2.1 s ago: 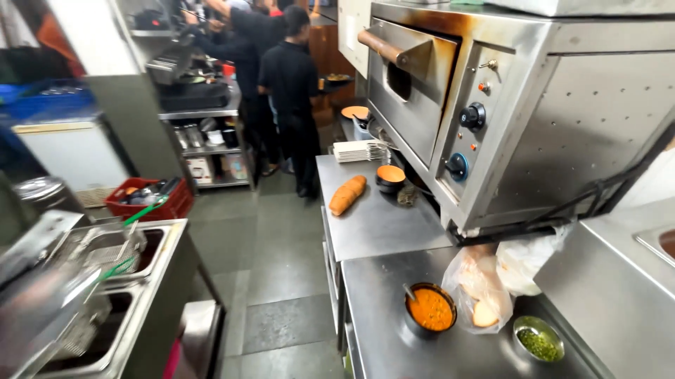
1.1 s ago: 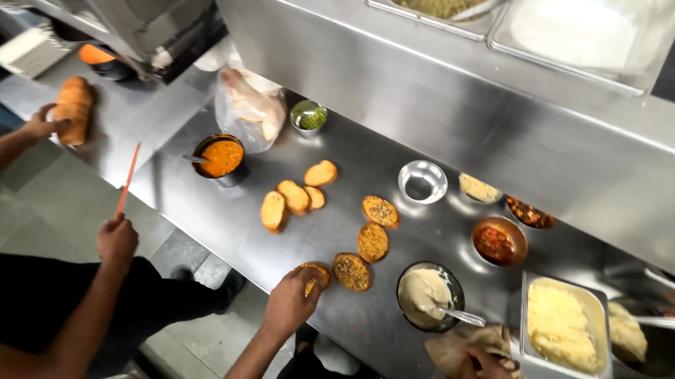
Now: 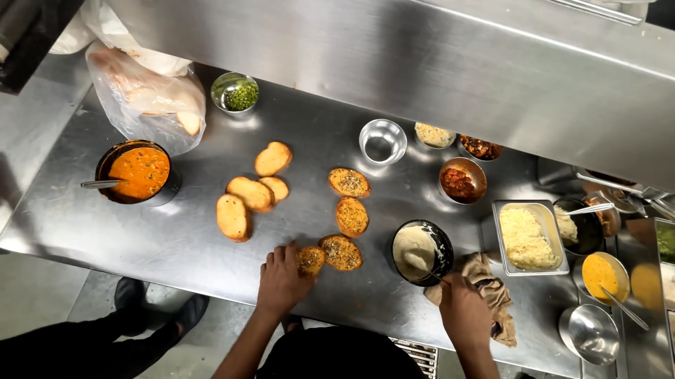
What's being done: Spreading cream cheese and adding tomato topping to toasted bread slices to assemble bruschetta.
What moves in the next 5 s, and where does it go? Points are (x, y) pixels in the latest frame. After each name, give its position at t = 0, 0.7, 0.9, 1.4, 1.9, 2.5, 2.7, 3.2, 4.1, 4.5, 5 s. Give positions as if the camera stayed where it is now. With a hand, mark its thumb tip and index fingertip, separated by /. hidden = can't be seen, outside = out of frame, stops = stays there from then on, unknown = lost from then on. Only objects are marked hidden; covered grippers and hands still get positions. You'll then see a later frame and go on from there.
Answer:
metal spoon: (426, 270) (438, 268) (452, 267) (452, 269) (453, 266) (452, 267) (447, 268) (440, 276) (451, 274) (464, 259) (447, 260)
herb-seasoned toast slice: (309, 260) (351, 262) (396, 262) (426, 259) (413, 266) (400, 275) (397, 280) (400, 283) (412, 258) (359, 241) (306, 233)
left hand: (313, 278)/(293, 240) (339, 254)/(342, 254) (381, 247)/(386, 246) (411, 236)/(420, 239) (402, 239)/(414, 247) (393, 247)/(401, 256) (397, 250)/(407, 258) (399, 253)/(409, 259) (394, 239)/(409, 237) (335, 230)/(348, 222) (288, 226)/(287, 219)
right hand: (444, 284)/(450, 283) (457, 296)/(454, 296) (471, 300)/(467, 303) (478, 300)/(481, 296) (478, 294)/(480, 288) (479, 295)/(480, 289) (471, 295)/(471, 288) (470, 300)/(472, 296) (474, 300)/(471, 283) (483, 288)/(478, 278) (468, 290)/(461, 288)

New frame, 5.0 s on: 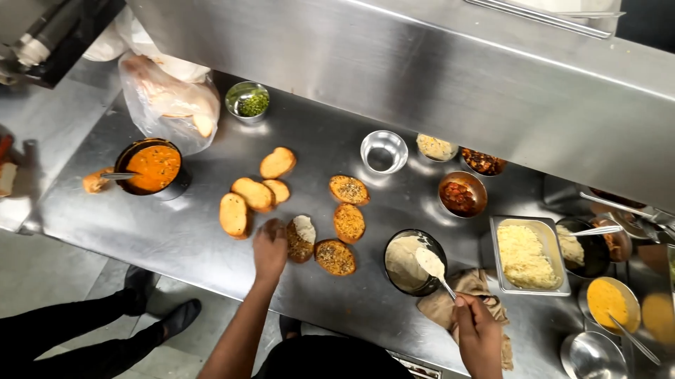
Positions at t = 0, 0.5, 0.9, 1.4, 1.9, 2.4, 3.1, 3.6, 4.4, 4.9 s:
metal spoon: (437, 272) (429, 278) (425, 276) (407, 276) (427, 286) (441, 289) (434, 291) (434, 287) (429, 275) (442, 290)
plain toast slice: (234, 215) (234, 215) (234, 215) (240, 217) (289, 224) (413, 270) (406, 287) (394, 289) (404, 276) (404, 243)
left hand: (283, 229)/(283, 222) (395, 252)/(388, 258) (354, 242)/(355, 240) (247, 221)/(220, 217) (286, 225)/(282, 219) (388, 248)/(407, 252) (392, 256)/(403, 265) (388, 259)/(397, 268) (387, 251)/(400, 255) (378, 226)/(394, 231)
right hand: (456, 303)/(450, 301) (445, 309)/(447, 305) (426, 289)/(430, 289) (423, 297)/(424, 296) (445, 312)/(435, 318) (461, 318)/(461, 324) (464, 306)/(468, 301) (464, 302)/(467, 298) (457, 300)/(459, 292) (466, 314)/(469, 305)

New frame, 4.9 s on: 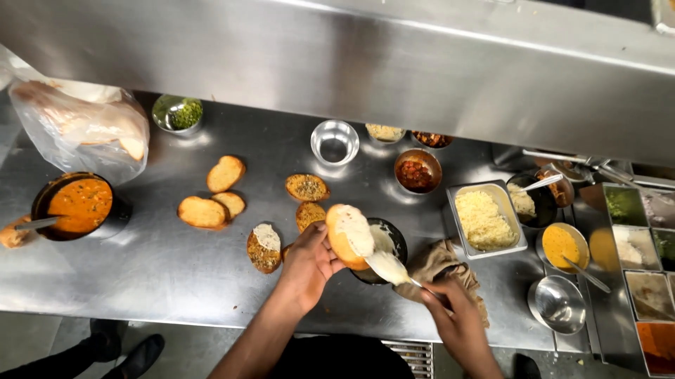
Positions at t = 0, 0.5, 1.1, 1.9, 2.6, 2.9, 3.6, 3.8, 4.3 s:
metal spoon: (398, 274) (406, 271) (389, 251) (398, 224) (392, 240) (389, 252) (372, 253) (368, 256) (382, 256)
plain toast slice: (349, 236) (347, 228) (344, 229) (367, 248) (353, 225) (339, 227) (315, 225) (303, 227) (221, 272)
left hand: (324, 223)/(341, 224) (308, 214)/(341, 208) (307, 220)/(334, 202) (334, 233)/(365, 217) (323, 215)/(351, 194) (314, 213)/(339, 196) (287, 215)/(307, 193) (277, 216)/(294, 195) (199, 255)/(203, 245)
right hand: (421, 292)/(424, 283) (427, 296)/(429, 286) (414, 281)/(415, 273) (409, 265)/(403, 260) (418, 276)/(420, 267) (408, 285)/(406, 275) (393, 278)/(393, 266) (389, 276)/(389, 265) (392, 263)/(396, 258)

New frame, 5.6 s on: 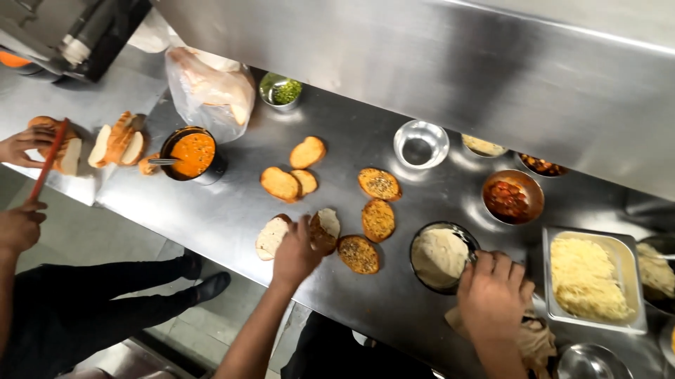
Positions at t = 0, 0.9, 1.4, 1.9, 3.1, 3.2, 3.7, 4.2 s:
metal spoon: hidden (436, 254) (433, 260) (432, 265) (441, 282) (425, 280) (446, 276) (432, 281)
herb-seasoned toast slice: (325, 230) (335, 135) (340, 127) stops
herb-seasoned toast slice: (359, 254) (343, 170) (358, 166) stops
herb-seasoned toast slice: (378, 219) (371, 145) (382, 140) stops
herb-seasoned toast slice: (380, 184) (361, 119) (373, 113) stops
plain toast slice: (305, 182) (283, 183) (271, 183) (387, 242) (398, 257) (403, 261) (394, 271) (391, 272)
left hand: (324, 239)/(309, 213) (306, 156)/(306, 135) (275, 196)/(271, 182) (390, 240)/(390, 238) (382, 233)/(398, 233) (389, 235)/(405, 236) (391, 235)/(404, 241) (389, 239)/(407, 254)
right hand: (467, 263)/(475, 261) (342, 190)/(380, 154) (439, 253)/(453, 244) (445, 287)/(449, 288) (458, 315)/(452, 317) (449, 314)/(449, 309) (460, 308)/(463, 301) (455, 306)/(457, 297)

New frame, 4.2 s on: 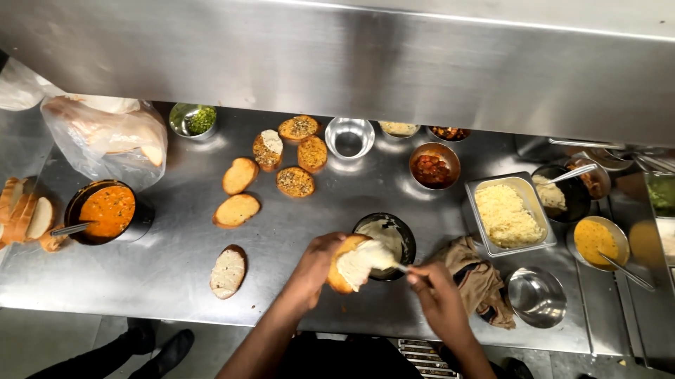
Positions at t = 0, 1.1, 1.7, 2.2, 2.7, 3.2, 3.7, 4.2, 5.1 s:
metal spoon: (390, 263) (388, 247) (406, 215) (374, 212) (373, 247) (366, 222) (362, 236) (370, 249) (383, 271)
plain toast slice: (351, 263) (349, 209) (341, 210) (296, 219) (285, 188) (292, 193) (273, 172) (304, 200) (335, 220)
left hand: (342, 236)/(362, 246) (320, 199)/(349, 191) (319, 206)/(348, 202) (298, 211)/(329, 213) (295, 194)/(321, 183) (307, 191)/(332, 187) (290, 181)/(310, 166) (307, 200)/(324, 187) (322, 216)/(340, 206)
right hand: (415, 280)/(415, 271) (410, 275)/(412, 268) (403, 253)/(392, 248) (381, 250)/(381, 245) (383, 278)/(388, 271) (387, 254)/(394, 248) (374, 264)/(379, 257) (402, 275)/(406, 275) (403, 300)/(405, 295)

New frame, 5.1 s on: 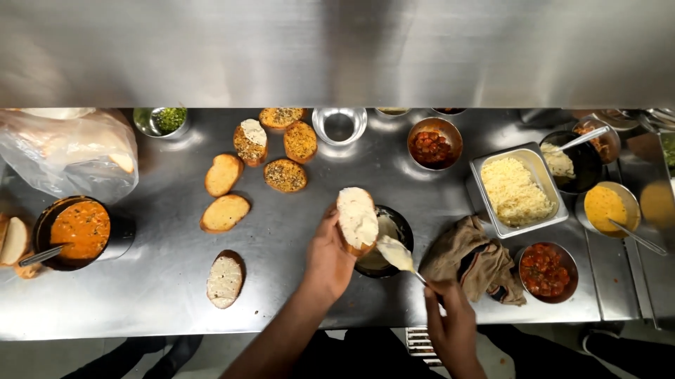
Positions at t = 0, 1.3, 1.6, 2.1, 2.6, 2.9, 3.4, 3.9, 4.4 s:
metal spoon: (404, 262) (424, 235) (404, 239) (386, 245) (377, 250) (402, 255) (399, 256) (399, 246) (370, 248)
plain toast slice: (356, 220) (312, 233) (269, 240) stops
plain toast slice: (225, 213) (225, 213) (240, 196) (258, 211) (320, 229) (343, 230) (361, 242) (334, 243) (333, 240)
left hand: (336, 212)/(353, 198) (307, 213)/(322, 210) (256, 205)/(238, 192) (270, 209)/(256, 211) (326, 220)/(320, 225) (337, 218)/(339, 211) (346, 213)/(356, 216) (336, 214)/(347, 221) (331, 215)/(345, 220)
right hand: (427, 289)/(428, 284) (441, 265)/(444, 260) (417, 244)/(423, 245) (404, 247)/(408, 247) (398, 266)/(396, 271) (427, 279)/(423, 287) (423, 278)/(426, 275) (412, 274)/(414, 270) (393, 275)/(393, 270)

